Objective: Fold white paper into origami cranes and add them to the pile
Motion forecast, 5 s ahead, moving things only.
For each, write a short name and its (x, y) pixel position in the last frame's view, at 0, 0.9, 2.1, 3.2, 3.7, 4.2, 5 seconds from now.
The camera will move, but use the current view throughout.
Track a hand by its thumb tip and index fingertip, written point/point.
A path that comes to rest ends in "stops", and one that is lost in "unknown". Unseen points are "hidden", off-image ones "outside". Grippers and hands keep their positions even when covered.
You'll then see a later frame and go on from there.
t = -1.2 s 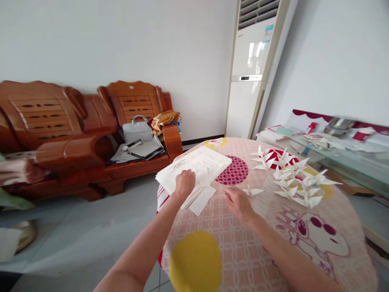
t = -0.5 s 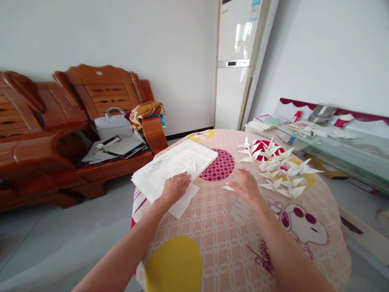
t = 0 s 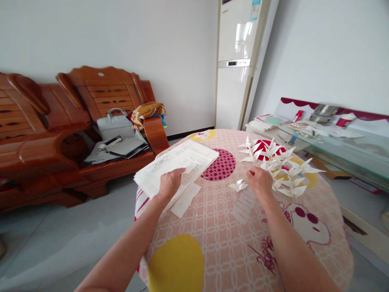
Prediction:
white origami crane: (239, 186) (255, 171) hidden (275, 184) stops
white lined paper sheet: (177, 164) (177, 164) (180, 167) (223, 206) (242, 212) (244, 207) (240, 202)
small white paper scrap: (188, 172) (197, 196) (205, 196) stops
left hand: (179, 174)/(185, 169) (188, 213)/(197, 206) (189, 175)/(190, 176) (208, 194)/(219, 191) (217, 239)/(232, 218) (221, 205)/(214, 211) (218, 197)/(219, 192)
right hand: (247, 171)/(248, 177) (256, 166)/(255, 162) (245, 170)/(242, 167) (245, 200)/(235, 200) (262, 218)/(260, 215) (266, 218)/(265, 224) (261, 209)/(256, 202)

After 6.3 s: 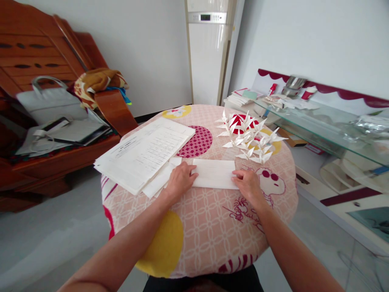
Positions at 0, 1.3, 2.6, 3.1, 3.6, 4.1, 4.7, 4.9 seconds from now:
white lined paper sheet: (214, 174) (215, 171) (214, 173) (220, 180) (219, 178) stops
left hand: (195, 173)/(196, 168) (212, 186)/(212, 169) (200, 189)/(208, 171) (205, 193)/(206, 196) (205, 178)/(203, 180) (201, 174)/(201, 176) stops
right hand: (234, 178)/(231, 172) (220, 186)/(220, 186) (210, 188)/(207, 189) (223, 199)/(221, 201) (224, 184)/(229, 192) (225, 181)/(222, 172) (225, 180)/(221, 182) (225, 180)/(221, 182)

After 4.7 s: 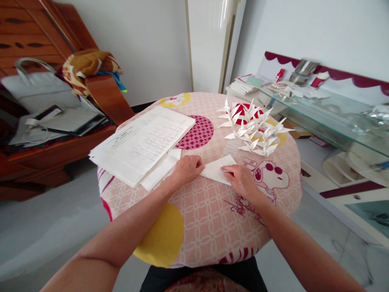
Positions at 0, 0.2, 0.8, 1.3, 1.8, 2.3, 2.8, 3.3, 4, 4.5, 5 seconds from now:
white lined paper sheet: (218, 170) (218, 170) (218, 169) (218, 169) (219, 169) (219, 170) (218, 169) (218, 166) (224, 170) stops
left hand: (201, 165)/(199, 167) (201, 165)/(199, 167) (201, 165)/(199, 167) (212, 193)/(214, 176) (213, 196)/(215, 176) (213, 197)/(215, 177) (212, 194)/(215, 176) (212, 193)/(215, 175) (211, 192)/(214, 176) (211, 193)/(218, 178) (213, 195)/(221, 180)
right hand: (226, 172)/(222, 175) (226, 172)/(222, 174) (226, 172)/(222, 172) (226, 172)/(222, 173) (227, 173)/(221, 169) (227, 173)/(221, 168) (229, 173)/(223, 169) (220, 176)/(217, 179) (239, 188)/(234, 188) (245, 175)/(243, 177) (236, 177)/(237, 174)

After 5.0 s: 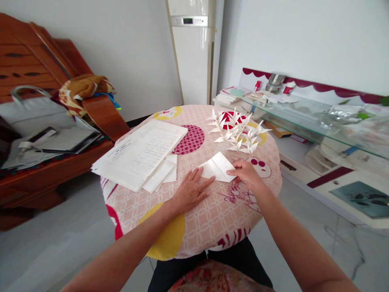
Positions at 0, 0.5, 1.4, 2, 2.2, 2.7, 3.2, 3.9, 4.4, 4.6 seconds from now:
white lined paper sheet: (218, 168) (215, 161) (207, 178) (208, 174) stops
left hand: (209, 191)/(214, 178) (205, 163)/(203, 146) (196, 186)/(203, 187) (199, 179)/(197, 181) (199, 178)/(192, 182) (199, 177)/(193, 180) (199, 177)/(193, 180) (199, 177)/(193, 180) (199, 177)/(193, 179) (198, 176)/(199, 171)
right hand: (227, 172)/(228, 170) (231, 170)/(225, 158) (223, 189)/(221, 193) (223, 178)/(227, 183) (223, 177)/(226, 182) (222, 176)/(225, 180) stops

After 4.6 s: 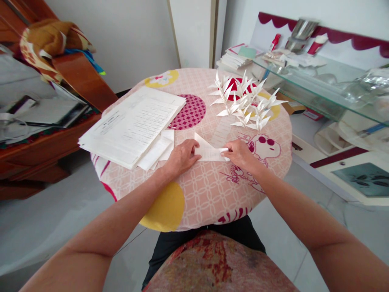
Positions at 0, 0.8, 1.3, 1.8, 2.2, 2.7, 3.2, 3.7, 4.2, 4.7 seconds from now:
white lined paper sheet: (208, 151) (206, 146) (207, 149) (207, 148) (204, 144) (205, 149) (203, 151) (214, 153) (213, 153) (215, 167)
left hand: (198, 155)/(199, 148) (203, 162)/(216, 160) (202, 163)/(214, 163) (202, 163)/(215, 162) (206, 160)/(212, 164) (198, 162)/(200, 167) (191, 154)/(198, 145) (205, 158)/(212, 143) (206, 141)/(209, 123) (214, 156)/(210, 155)
right hand: (224, 154)/(225, 157) (222, 159)/(218, 162) (224, 161)/(221, 161) (226, 157)/(221, 159) (220, 159)/(215, 158) (220, 159)/(216, 159) (220, 160)/(217, 158) (233, 152)/(231, 145) (229, 148)/(233, 147) (227, 154)/(222, 152)

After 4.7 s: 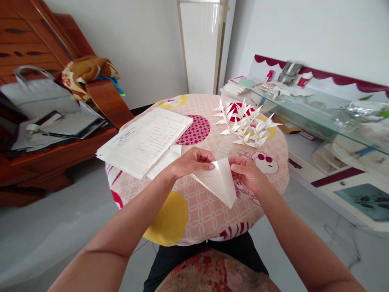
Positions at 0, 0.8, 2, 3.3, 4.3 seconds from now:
white lined paper sheet: (219, 180) (221, 183) (214, 169) (211, 178) (207, 175)
left hand: (218, 169)/(215, 168) (223, 166)/(217, 168) (217, 155)/(215, 159) (213, 160)/(214, 155) (219, 159)/(218, 160)
right hand: (230, 168)/(225, 166) (220, 166)/(223, 167) (227, 154)/(227, 153) (223, 166)/(223, 170) (225, 161)/(219, 162)

